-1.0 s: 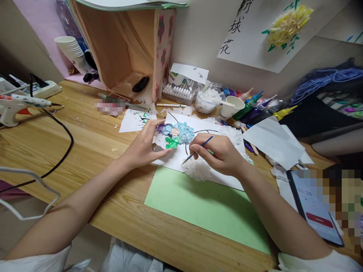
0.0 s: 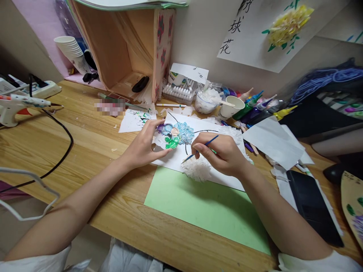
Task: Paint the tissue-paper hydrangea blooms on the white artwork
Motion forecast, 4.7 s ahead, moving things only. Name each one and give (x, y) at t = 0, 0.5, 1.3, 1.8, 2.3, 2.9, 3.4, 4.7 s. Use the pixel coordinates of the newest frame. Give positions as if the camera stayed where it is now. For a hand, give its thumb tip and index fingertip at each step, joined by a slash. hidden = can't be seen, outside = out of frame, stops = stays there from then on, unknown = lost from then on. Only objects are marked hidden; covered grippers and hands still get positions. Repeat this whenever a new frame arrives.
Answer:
blue paintbrush: (200, 149) (197, 149) (217, 128) (217, 127) (206, 142) (205, 141) (227, 128) (219, 148)
right hand: (195, 147)/(195, 157) (191, 147)/(194, 157) (222, 121)/(207, 131) (220, 121)/(205, 132) (206, 131)/(202, 148) (205, 133)/(201, 147) (236, 125)/(221, 130) (219, 143)/(213, 154)

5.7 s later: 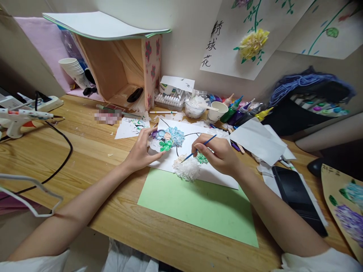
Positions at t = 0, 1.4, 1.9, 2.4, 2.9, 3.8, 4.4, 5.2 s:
blue paintbrush: (199, 148) (196, 141) (197, 140) (204, 133) (210, 136) (206, 140) (208, 141) (204, 136)
right hand: (196, 144)/(194, 154) (195, 141)/(188, 144) (197, 140)/(189, 143) (207, 131)/(198, 138) (213, 126)/(210, 140) (206, 132)/(205, 146) (206, 135)/(206, 148) (204, 135)/(195, 141)

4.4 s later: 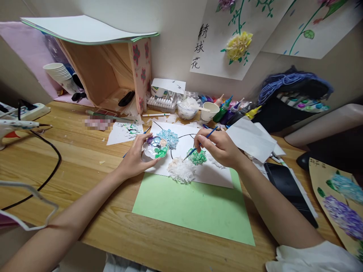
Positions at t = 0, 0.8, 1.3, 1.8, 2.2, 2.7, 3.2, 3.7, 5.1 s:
blue paintbrush: (200, 144) (195, 139) (194, 135) (210, 121) (225, 110) (262, 95) (280, 84) (278, 84) (308, 75)
small flower-shaped paint palette: (156, 148) (157, 150) (152, 146) (113, 153) stops
left hand: (159, 158)/(154, 135) (159, 161)/(156, 136) (155, 155)/(147, 131) (119, 158)/(107, 141) (127, 149)/(121, 136) (150, 129)/(154, 130) (169, 121)/(169, 123) (171, 118)/(170, 120) (205, 113)/(201, 116)
right hand: (197, 138)/(198, 150) (195, 138)/(187, 144) (196, 135)/(186, 137) (214, 120)/(203, 119) (233, 108)/(218, 110) (282, 86)/(256, 94) (314, 74)/(279, 85) (313, 73)/(279, 84) (351, 62)/(308, 74)

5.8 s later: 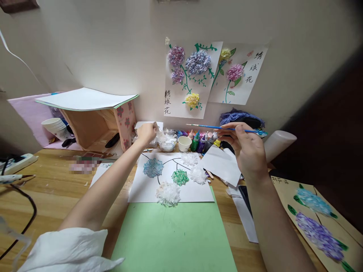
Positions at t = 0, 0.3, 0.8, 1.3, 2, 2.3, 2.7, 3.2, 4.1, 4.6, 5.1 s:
blue paintbrush: (225, 128) (221, 130) (222, 130) (221, 130) (220, 131) (218, 131) (204, 139) (165, 169) (170, 161) (173, 160) (166, 167)
small flower-shaped paint palette: (98, 197) (98, 197) (98, 197) (98, 197) (98, 197) (98, 197) (98, 197) (98, 197) (113, 181) (143, 171) (143, 178)
wooden craft stick: (159, 131) (155, 131) (157, 124) (156, 130) (160, 134) (157, 136) stops
left hand: (155, 129)/(155, 131) (152, 128)/(150, 130) (151, 115)/(152, 120) (151, 119)/(155, 122) (158, 127)/(159, 130) (156, 127)/(154, 125) (146, 130)/(146, 130) (98, 192)/(95, 177) (118, 194)/(113, 172) (146, 180)/(136, 166) (145, 189)/(137, 170)
right hand: (237, 124)/(224, 128) (234, 125)/(222, 129) (234, 126)/(222, 129) (232, 126)/(220, 130) (227, 127)/(216, 130) (226, 127)/(215, 130) (213, 133)/(203, 138) (165, 163)/(163, 171) (169, 158)/(166, 166) (174, 156)/(169, 160) (168, 165)/(163, 171)

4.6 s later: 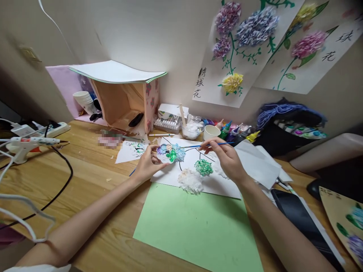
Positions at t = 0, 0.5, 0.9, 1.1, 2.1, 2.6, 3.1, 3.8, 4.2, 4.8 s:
blue paintbrush: (207, 146) (197, 152) (200, 151) (207, 152) (202, 158) (202, 158) (201, 159) (202, 159) (201, 160) (202, 152)
left hand: (169, 163)/(159, 148) (169, 171)/(161, 151) stops
right hand: (211, 141)/(201, 146) (200, 151)/(192, 156) (204, 149)/(195, 154) (210, 146)/(202, 154) (202, 151)/(200, 161) (202, 152)/(200, 162) (201, 153)/(199, 162) (201, 155)/(199, 164) (200, 155)/(198, 163) (203, 151)/(195, 155)

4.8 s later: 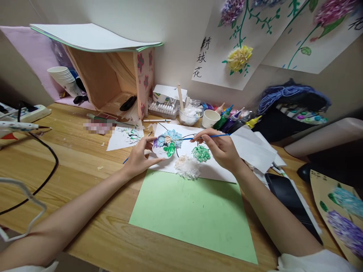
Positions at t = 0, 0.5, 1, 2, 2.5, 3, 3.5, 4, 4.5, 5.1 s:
blue paintbrush: (202, 138) (197, 140) (212, 135) (200, 147) (202, 146) (203, 146) (200, 148) (202, 147) (217, 139) (196, 143)
right hand: (203, 136)/(193, 141) (198, 140)/(190, 143) (214, 132)/(203, 142) (201, 140)/(197, 151) (205, 138)/(199, 149) (202, 140)/(198, 151) (201, 142)/(197, 152) (201, 143)/(197, 152) (218, 137)/(205, 143) (198, 144)/(189, 145)

